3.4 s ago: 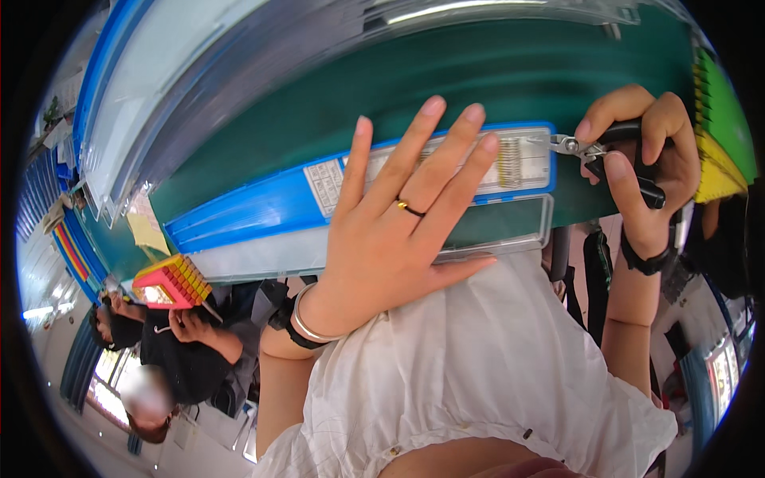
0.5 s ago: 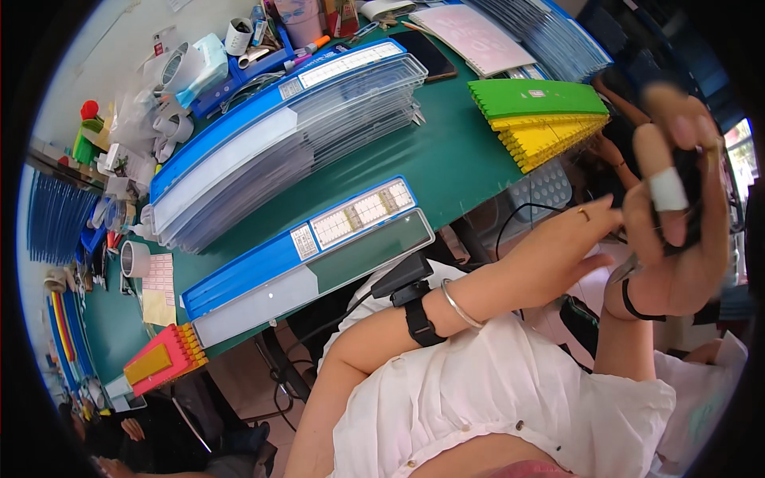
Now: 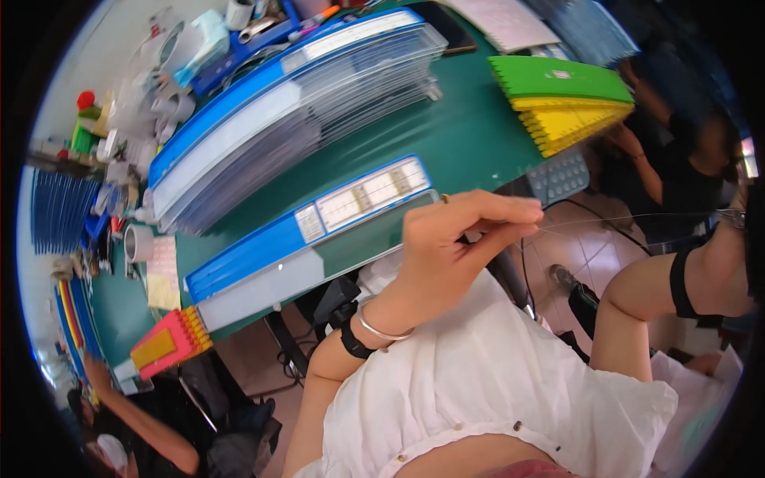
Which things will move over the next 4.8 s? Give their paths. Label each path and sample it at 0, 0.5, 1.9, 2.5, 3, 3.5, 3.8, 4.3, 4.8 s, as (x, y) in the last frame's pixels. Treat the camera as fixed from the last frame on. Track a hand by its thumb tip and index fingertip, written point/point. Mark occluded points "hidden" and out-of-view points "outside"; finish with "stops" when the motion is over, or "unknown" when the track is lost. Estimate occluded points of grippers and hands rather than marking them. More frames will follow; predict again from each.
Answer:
thin fishing line with gold hooks: (628, 219) (362, 236) (240, 269) (236, 271) (239, 267) stops
left hand: (517, 230)/(528, 218) (269, 270)/(254, 261) (194, 288)/(188, 284) (192, 292)/(185, 281) (193, 288)/(184, 279) (191, 285)/(182, 289) (192, 286)/(185, 291) (196, 285)/(185, 283) (199, 285)/(184, 277)

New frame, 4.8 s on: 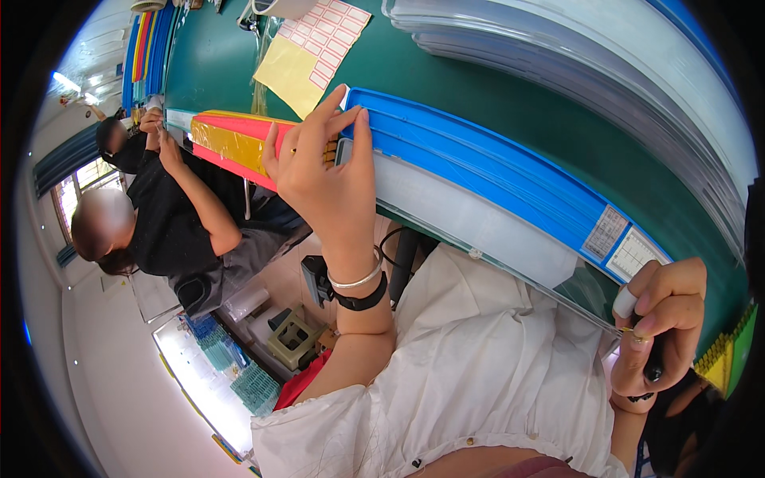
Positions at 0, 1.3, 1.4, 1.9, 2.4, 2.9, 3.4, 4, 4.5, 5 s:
small black-handled pliers: (654, 361) (565, 387) (547, 391) (541, 410) (582, 387) (678, 313) (675, 400) (670, 390) stops
thin fishing line with gold hooks: (507, 221) (485, 261) (469, 254) (456, 281) (472, 260) (638, 224) (583, 260) (569, 250) stops
left hand: (362, 115)/(346, 93) (423, 109)/(423, 66) (419, 108)/(417, 63) (413, 102)/(414, 55) (375, 88)/(349, 63) (570, 159)/(592, 141) (374, 97)/(368, 86) (379, 94)/(367, 93) (381, 93)/(349, 87) (379, 93)/(346, 93)
right hand: (619, 328)/(636, 326) (524, 378)/(539, 374) (505, 377)/(520, 375) (491, 411)/(501, 415) (540, 376)/(549, 383) (670, 291)/(675, 286) (667, 395)/(679, 381) (662, 379)/(676, 366) (658, 371)/(669, 363) (656, 366)/(668, 358)

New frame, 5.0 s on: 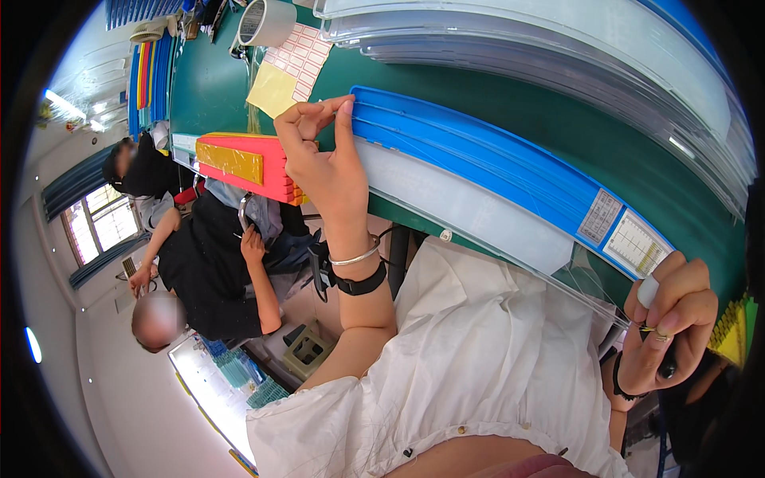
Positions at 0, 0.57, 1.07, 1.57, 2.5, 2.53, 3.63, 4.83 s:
small black-handled pliers: (663, 355) (685, 289) (718, 280) (698, 313) (692, 274) (691, 273) (682, 268) (688, 276)
thin fishing line with gold hooks: (516, 215) (592, 185) (650, 207) (653, 227) stops
left hand: (349, 103)/(320, 107) (453, 125)/(437, 111) (628, 204)/(643, 190) (635, 226)/(652, 207) (609, 302)/(640, 244) (605, 310)/(640, 242) (597, 314)/(630, 237) (602, 295)/(634, 232)
right hand: (644, 331)/(659, 322) (671, 254)/(678, 252) (715, 244)/(724, 243) (726, 332)/(724, 299) (691, 281)/(706, 287) stops

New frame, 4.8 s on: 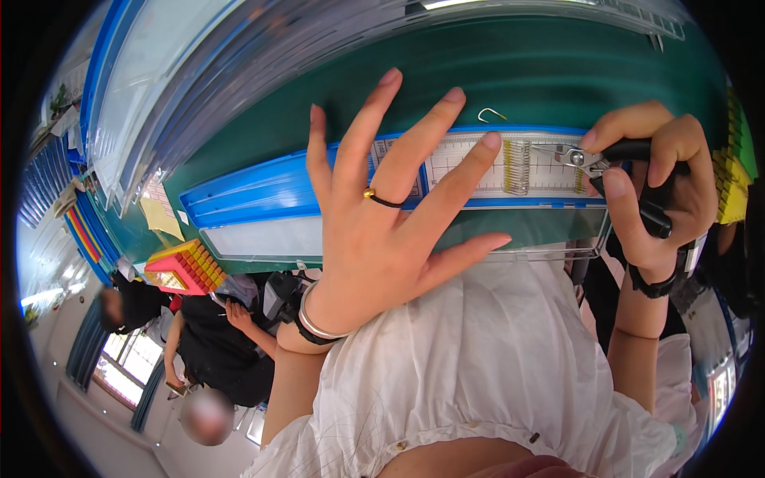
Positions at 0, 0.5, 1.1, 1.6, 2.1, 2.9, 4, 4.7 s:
small black-handled pliers: (610, 167) (607, 166) (674, 235) (669, 232) (671, 230) (679, 210) (662, 174) (663, 175)
thin fishing line with gold hooks: (497, 134) (500, 133) (558, 173) (603, 212) (600, 209) hidden (596, 149) hidden
left hand: (491, 243)/(487, 151) (485, 234)/(495, 157) (562, 212)/(580, 206) (565, 210)/(580, 208) (564, 208)/(579, 206) (588, 274)/(600, 180) (518, 262)/(570, 165) (517, 252)/(544, 145)
right hand: (614, 164)/(654, 168) (615, 161)/(652, 170) (702, 255)/(709, 227) (699, 262)/(703, 215) (689, 274)/(704, 219) (695, 243)/(709, 199) (672, 163)/(697, 173) (630, 166)/(664, 168)

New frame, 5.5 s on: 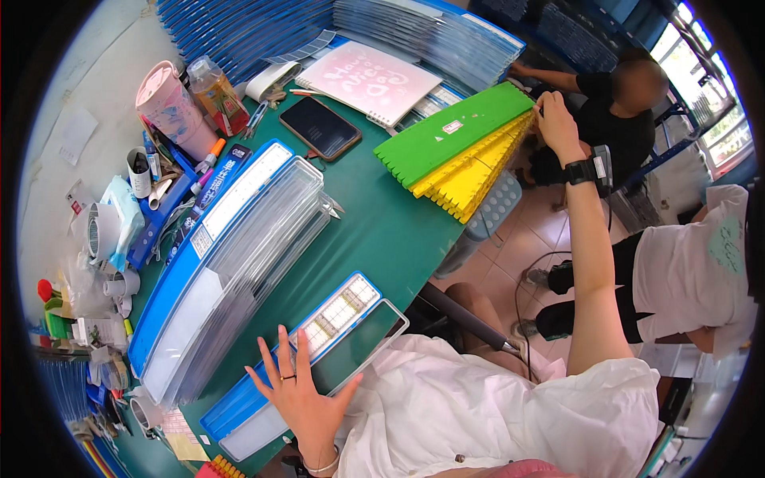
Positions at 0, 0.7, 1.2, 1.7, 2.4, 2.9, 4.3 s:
small black-handled pliers: (541, 110) (526, 110) (539, 110) (391, 131) (463, 225) (604, 387) (388, 276)
thin fishing line with gold hooks: hidden hidden hidden hidden hidden (651, 384) (268, 395)
left hand: (359, 377)/(301, 333) (350, 378)/(296, 334) (358, 372)/(302, 330) (357, 373)/(299, 333) (368, 387)/(282, 336) (459, 436)/(470, 408) (226, 433)/(216, 441)
right hand: (536, 107)/(541, 104) (523, 110)/(527, 103) (529, 106)/(531, 102) (388, 139)/(393, 132) (424, 237)/(425, 226) (606, 427)/(605, 388) (364, 227)/(368, 236)

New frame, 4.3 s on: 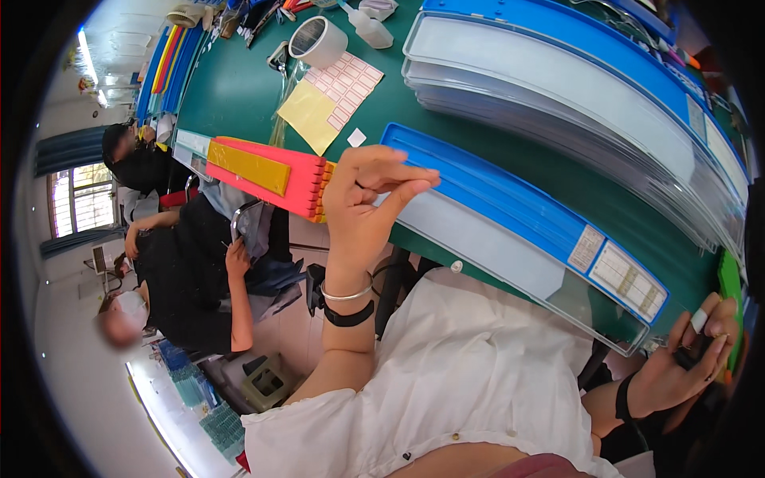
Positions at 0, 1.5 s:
small black-handled pliers: (684, 355) (626, 344)
thin fishing line with gold hooks: (568, 265) (486, 228)
left hand: (420, 180)/(397, 171) (382, 137)/(361, 128)
right hand: (720, 336)/(712, 335) (573, 360)/(590, 344)

